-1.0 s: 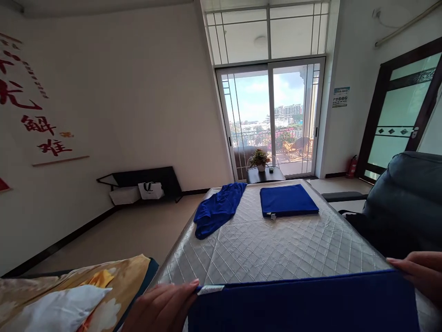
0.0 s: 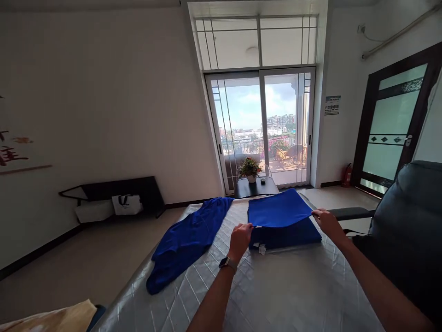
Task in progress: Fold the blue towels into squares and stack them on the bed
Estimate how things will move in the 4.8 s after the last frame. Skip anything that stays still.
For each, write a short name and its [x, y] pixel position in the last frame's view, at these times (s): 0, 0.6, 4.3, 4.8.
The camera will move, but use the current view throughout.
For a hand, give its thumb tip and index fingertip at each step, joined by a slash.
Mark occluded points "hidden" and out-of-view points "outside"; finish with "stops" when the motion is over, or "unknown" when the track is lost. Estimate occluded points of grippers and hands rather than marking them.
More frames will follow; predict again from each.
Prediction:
blue towel: [279, 209] [280, 220] [282, 224] [282, 224]
left hand: [251, 226]/[253, 227] [251, 243]/[253, 243] unknown
right hand: [314, 215]/[310, 215] [318, 236]/[314, 235] unknown

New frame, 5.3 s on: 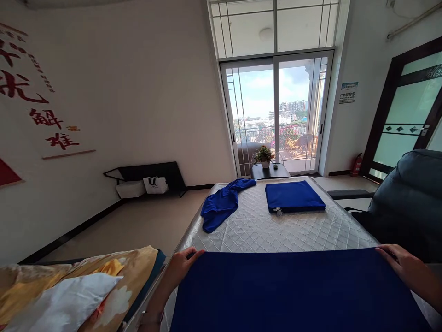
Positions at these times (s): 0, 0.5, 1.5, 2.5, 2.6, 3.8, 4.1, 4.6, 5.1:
blue towel: [290, 290] [285, 271] [284, 270] [288, 269] stops
left hand: [205, 248]/[200, 261] [217, 234]/[214, 239] [219, 235]/[220, 231] [226, 243]/[223, 232] [226, 243]/[223, 232] [224, 245]/[223, 236] [224, 244]/[222, 235] [224, 245]/[222, 234] [226, 256]/[224, 243]
right hand: [378, 250]/[375, 251] [342, 228]/[345, 231] unknown

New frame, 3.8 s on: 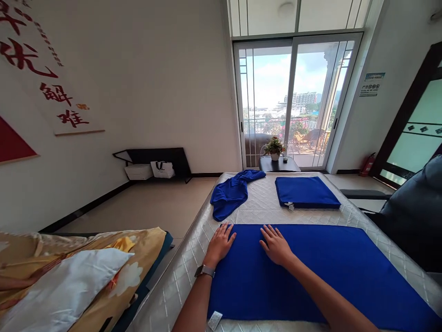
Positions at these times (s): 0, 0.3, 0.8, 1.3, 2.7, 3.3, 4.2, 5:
left hand: [236, 234]/[233, 225] [235, 234]/[233, 224] [235, 234]/[233, 223] [238, 246]/[235, 232] [235, 280]/[234, 257] [237, 231]/[234, 221] stops
right hand: [262, 240]/[262, 228] [286, 239]/[285, 227] [352, 237]/[353, 227] [356, 238]/[354, 227] [392, 285]/[386, 266] [285, 246]/[283, 232] [350, 234]/[348, 223] [295, 236]/[293, 224]

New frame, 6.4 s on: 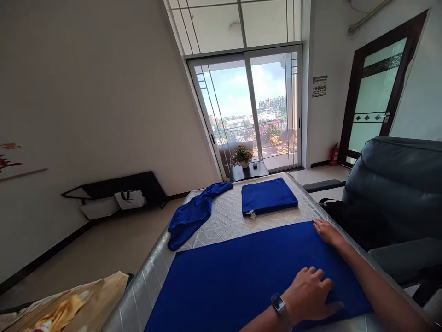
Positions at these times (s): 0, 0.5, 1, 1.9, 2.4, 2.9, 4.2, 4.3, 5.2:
blue towel: [256, 280] [253, 276] [253, 284] [218, 296] [222, 288] [206, 302] [238, 285] [247, 301] [238, 291]
left hand: [342, 311]/[330, 291] [378, 315]/[380, 317] [356, 291]/[353, 286] unknown
right hand: [313, 224]/[310, 220] [316, 222]/[315, 222] [312, 213]/[311, 214] [178, 254]/[174, 256] [178, 261]/[177, 261] [198, 234]/[202, 230] [318, 221]/[326, 209] [318, 209]/[325, 199] outside

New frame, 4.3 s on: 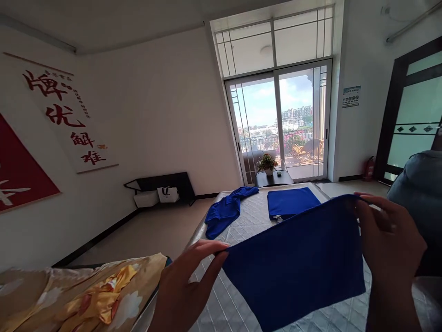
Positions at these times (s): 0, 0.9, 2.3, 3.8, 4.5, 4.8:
blue towel: [297, 263] [271, 279] [271, 306] [272, 267] [273, 279] [272, 278]
left hand: [225, 254]/[224, 247] [224, 297]/[225, 302] [191, 277]/[196, 271] [224, 297]/[228, 298] [221, 319]/[227, 318] [228, 313]/[233, 312]
right hand: [357, 201]/[363, 196] outside unknown

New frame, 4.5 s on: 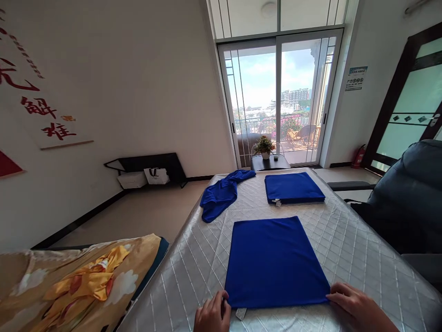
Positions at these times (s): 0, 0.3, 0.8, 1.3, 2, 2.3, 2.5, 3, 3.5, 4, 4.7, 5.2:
left hand: [224, 301]/[229, 299] [231, 296]/[236, 294] [296, 286]/[292, 260] [243, 293]/[231, 273] [287, 259]/[279, 240] [249, 264]/[236, 247] [247, 266]/[233, 250] [296, 238]/[291, 225] [252, 229]/[245, 220] [244, 230]/[236, 221] [291, 231]/[289, 224] [249, 228]/[243, 220]
right hand: [331, 302]/[323, 303] [313, 280]/[308, 275] [304, 277]/[301, 259] [303, 275]/[302, 255] [296, 248]/[297, 233] [294, 246]/[296, 232] [290, 233]/[292, 222] [292, 232]/[290, 220] [290, 229]/[290, 219] stops

